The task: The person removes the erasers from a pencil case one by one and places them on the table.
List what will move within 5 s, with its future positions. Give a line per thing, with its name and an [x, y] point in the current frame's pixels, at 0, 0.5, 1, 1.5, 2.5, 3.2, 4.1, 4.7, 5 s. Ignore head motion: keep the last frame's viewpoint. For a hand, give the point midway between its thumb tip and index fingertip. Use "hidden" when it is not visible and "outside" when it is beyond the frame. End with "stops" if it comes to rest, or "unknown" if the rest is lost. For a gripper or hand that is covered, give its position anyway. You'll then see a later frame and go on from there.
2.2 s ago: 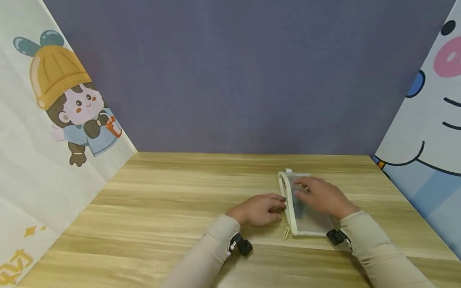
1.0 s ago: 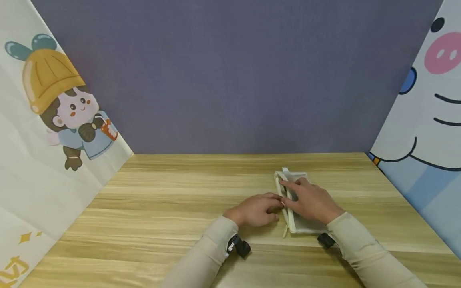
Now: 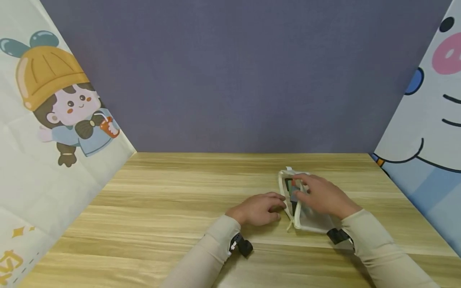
translucent mesh pencil case: [304, 203] [306, 202] [303, 213] [297, 224] [299, 225] stops
blue-gray eraser: [295, 194] [295, 194] [295, 194] [295, 194] [295, 194] [295, 194] [295, 194] [295, 194] [282, 222]
left hand: [287, 213] [287, 213] [283, 223] [274, 235] [276, 238] [281, 220] [294, 213] [292, 212] [289, 211]
right hand: [296, 185] [302, 188] [305, 199] [306, 215] [308, 220] stops

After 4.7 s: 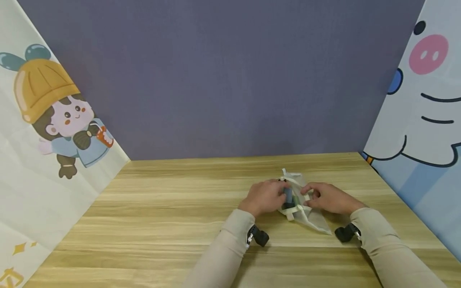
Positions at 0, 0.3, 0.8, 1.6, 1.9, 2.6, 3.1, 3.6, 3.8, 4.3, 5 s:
blue-gray eraser: [288, 195] [287, 196] [286, 196] [283, 195] [282, 195] [281, 197] [282, 196] [278, 192] [275, 191] [270, 192] [259, 190]
left hand: [292, 192] [289, 192] [288, 193] [287, 197] [286, 199] [282, 199] [285, 197] [282, 192] [278, 191] [273, 193] [262, 192]

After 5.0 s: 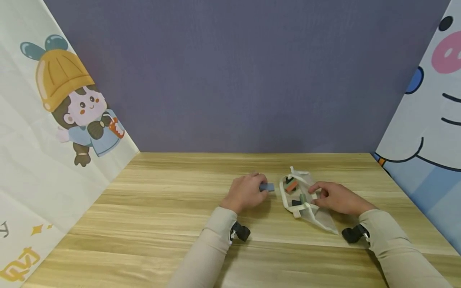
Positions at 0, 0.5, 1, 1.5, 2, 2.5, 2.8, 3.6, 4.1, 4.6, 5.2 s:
blue-gray eraser: [267, 187] [259, 185] [248, 183] stops
left hand: [270, 189] [260, 187] [250, 185] [248, 185] [248, 185] [248, 184] [250, 181] [266, 188] [271, 189] [279, 190] [291, 196]

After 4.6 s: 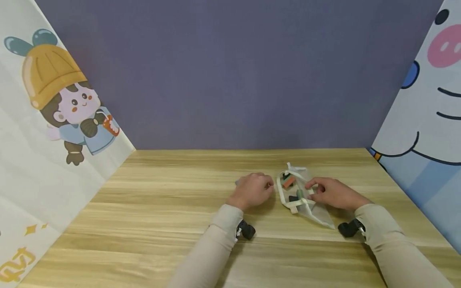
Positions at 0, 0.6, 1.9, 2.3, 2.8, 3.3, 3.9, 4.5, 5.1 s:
left hand: [276, 187] [287, 193] [294, 200] [296, 200] [295, 201] [295, 202] [292, 203] [287, 203] [291, 203]

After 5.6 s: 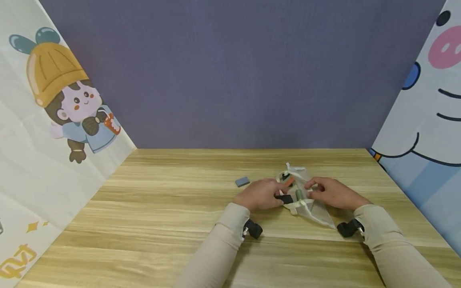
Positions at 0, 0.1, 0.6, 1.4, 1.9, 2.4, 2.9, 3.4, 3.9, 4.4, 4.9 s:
black eraser: [285, 198] [284, 198] [284, 199] [281, 195] [278, 193] [274, 192] [266, 192] [261, 190] [257, 188] [248, 188] [242, 185]
left hand: [290, 199] [292, 195] [292, 195] [291, 197] [287, 196] [284, 195] [275, 194] [268, 192] [263, 191] [255, 190] [247, 187]

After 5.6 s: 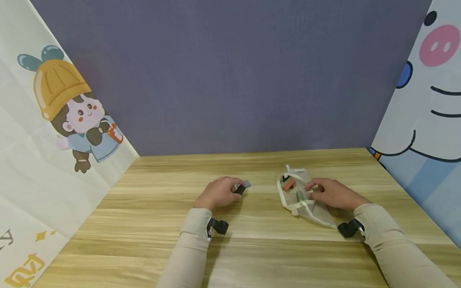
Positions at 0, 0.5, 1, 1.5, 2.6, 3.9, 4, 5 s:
left hand: [245, 192] [246, 192] [248, 193] [247, 193] [252, 190] [275, 193] [277, 193] [285, 188]

